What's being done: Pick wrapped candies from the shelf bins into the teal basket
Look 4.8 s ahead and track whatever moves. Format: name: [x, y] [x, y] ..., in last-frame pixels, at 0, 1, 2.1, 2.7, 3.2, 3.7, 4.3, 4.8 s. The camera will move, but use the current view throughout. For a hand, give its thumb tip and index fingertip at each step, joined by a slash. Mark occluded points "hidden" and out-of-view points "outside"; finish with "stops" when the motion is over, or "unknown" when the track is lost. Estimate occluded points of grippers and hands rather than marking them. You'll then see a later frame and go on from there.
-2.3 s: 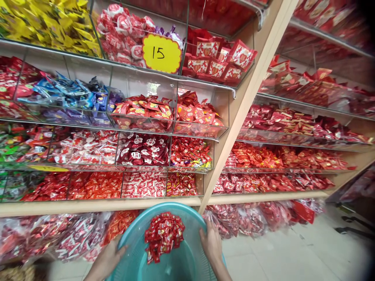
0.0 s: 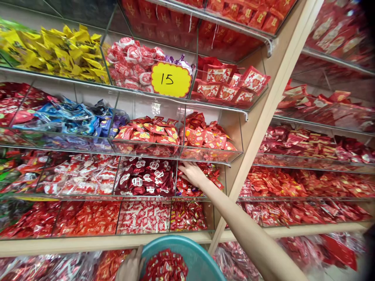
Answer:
teal plastic basket: [178, 265] [178, 264] outside outside outside stops
handful of red wrapped candies: hidden [194, 175] [183, 243] [179, 269] outside hidden hidden hidden
right hand: [181, 175]/[179, 170] [195, 164]/[190, 170] [178, 237]/[181, 236] [174, 260]/[177, 270] [175, 272]/outside [181, 270]/outside [175, 269]/[183, 267] [174, 266]/[187, 265]

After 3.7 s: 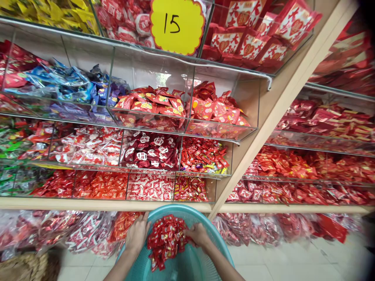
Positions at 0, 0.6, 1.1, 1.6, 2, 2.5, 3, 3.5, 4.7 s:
teal plastic basket: [176, 250] [176, 249] [177, 249] [178, 236] [183, 230] [183, 230] [183, 230] [177, 238] [179, 255]
handful of red wrapped candies: hidden hidden hidden hidden hidden hidden [188, 148] [191, 183] [183, 229]
right hand: [182, 230]/[189, 238] [177, 228]/[184, 228] [176, 226]/[187, 226] [181, 194]/[185, 197] [182, 160]/[183, 142] [185, 158]/[182, 145] [185, 149]/[185, 142] [191, 181]/[189, 179] [180, 223]/[183, 226]

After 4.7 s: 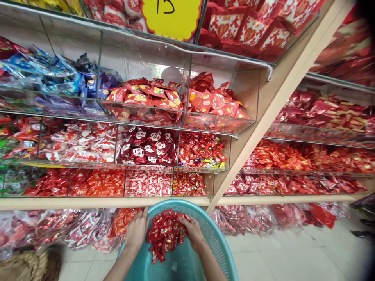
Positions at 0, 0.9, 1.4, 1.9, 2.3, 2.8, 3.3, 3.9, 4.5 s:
right hand: [179, 217]/[182, 220] [178, 211]/[182, 210] [176, 210]/[181, 212] [180, 210]/[181, 210] [185, 210]/[187, 212] [187, 216]/[191, 215] [183, 215]/[187, 214] [187, 214]/[187, 215] [176, 217]/[177, 217]

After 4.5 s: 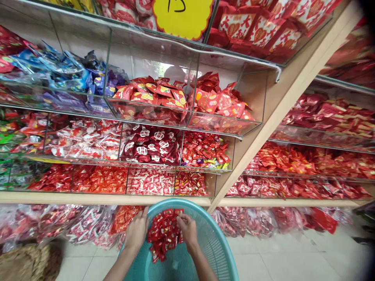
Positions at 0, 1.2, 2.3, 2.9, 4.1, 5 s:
teal plastic basket: [179, 247] [182, 230] [182, 232] [182, 233] [179, 240] [180, 243]
handful of red wrapped candies: hidden hidden hidden [188, 147] [185, 210] [174, 216]
right hand: [177, 216]/[177, 216] [183, 156]/[187, 141] [187, 157]/[186, 145] [186, 155]/[187, 144] [187, 201]/[182, 206] [175, 207]/[172, 209]

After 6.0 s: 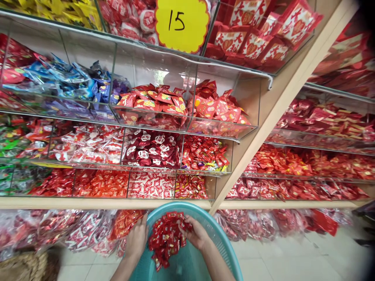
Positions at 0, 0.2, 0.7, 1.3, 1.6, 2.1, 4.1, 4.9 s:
teal plastic basket: [182, 248] [183, 249] [183, 251] [183, 252] [184, 252] [183, 252] [182, 239] [184, 247]
left hand: [145, 225]/[146, 215] [144, 227]/[145, 217] [142, 232]/[144, 222] [142, 232]/[143, 222] [142, 233]/[143, 222] [140, 238]/[140, 224] stops
right hand: [184, 220]/[187, 216] [184, 216]/[190, 216] [179, 215]/[185, 217] [176, 216]/[184, 217] [186, 217]/[191, 219] [180, 209]/[183, 208] unknown

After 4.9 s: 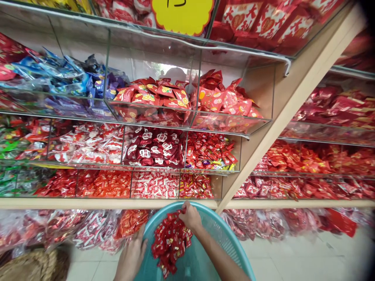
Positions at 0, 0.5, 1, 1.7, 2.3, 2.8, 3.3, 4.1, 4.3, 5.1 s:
teal plastic basket: [190, 248] [189, 248] [187, 255] [187, 256] [182, 253] [173, 232] [175, 225] [179, 220] stops
left hand: [144, 238]/[145, 224] [144, 239]/[145, 225] [144, 238]/[142, 227] [144, 238]/[143, 227] [142, 230]/[144, 218] [156, 208]/[152, 202] stops

